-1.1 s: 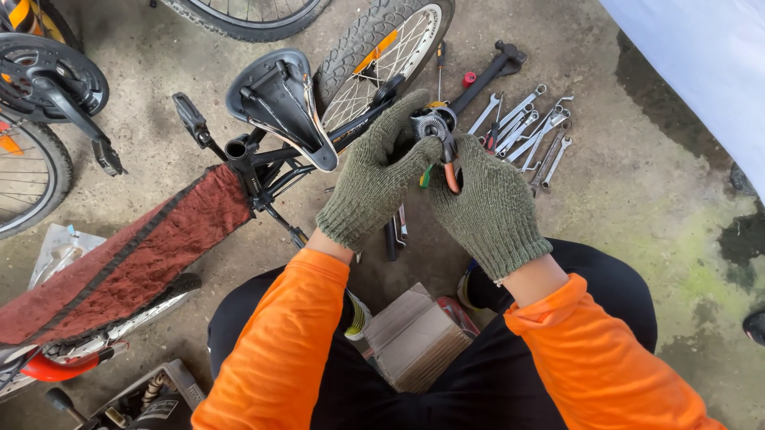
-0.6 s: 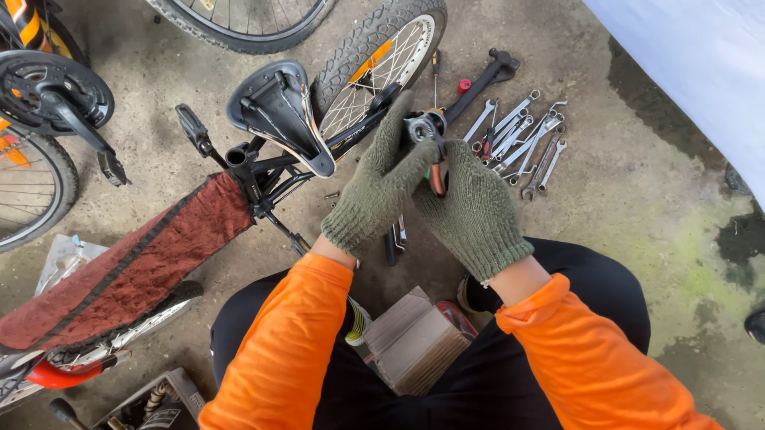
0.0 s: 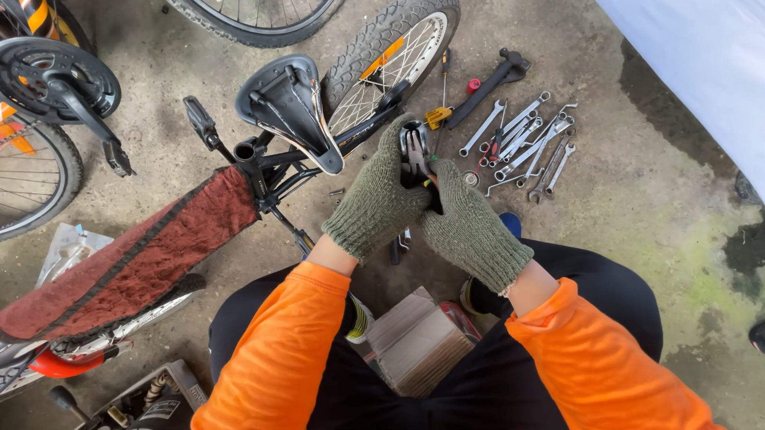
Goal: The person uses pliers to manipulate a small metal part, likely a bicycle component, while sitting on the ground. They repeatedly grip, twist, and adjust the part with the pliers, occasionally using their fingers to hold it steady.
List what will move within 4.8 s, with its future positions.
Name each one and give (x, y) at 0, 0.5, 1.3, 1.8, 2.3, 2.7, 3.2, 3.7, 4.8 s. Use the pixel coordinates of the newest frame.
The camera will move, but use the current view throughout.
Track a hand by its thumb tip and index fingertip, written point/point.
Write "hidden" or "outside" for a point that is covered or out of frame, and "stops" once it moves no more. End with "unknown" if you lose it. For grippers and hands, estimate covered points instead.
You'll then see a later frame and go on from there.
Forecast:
orange-handled pliers: (417, 161) (419, 168) (323, 276) (298, 275) (315, 279) (304, 281) (313, 274) (304, 279) (307, 298)
small metal seat clamp: (412, 134) (416, 143) (312, 254) (293, 249) (309, 254) (298, 257) (311, 249) (308, 251) (306, 280)
left hand: (437, 180)/(415, 119) (432, 182)/(419, 125) (331, 294)/(290, 242) (309, 298)/(297, 283) (314, 300)/(300, 274) (299, 299)/(291, 283) (305, 296)/(301, 274) (301, 288)/(297, 282) (292, 313)/(280, 296)
right hand: (411, 206)/(414, 160) (425, 216)/(419, 192) (342, 320)/(334, 305) (284, 311)/(278, 301) (310, 296)/(309, 311) (326, 284)/(330, 305) (335, 290)/(328, 303) (319, 303)/(317, 318) (321, 313)/(314, 325)

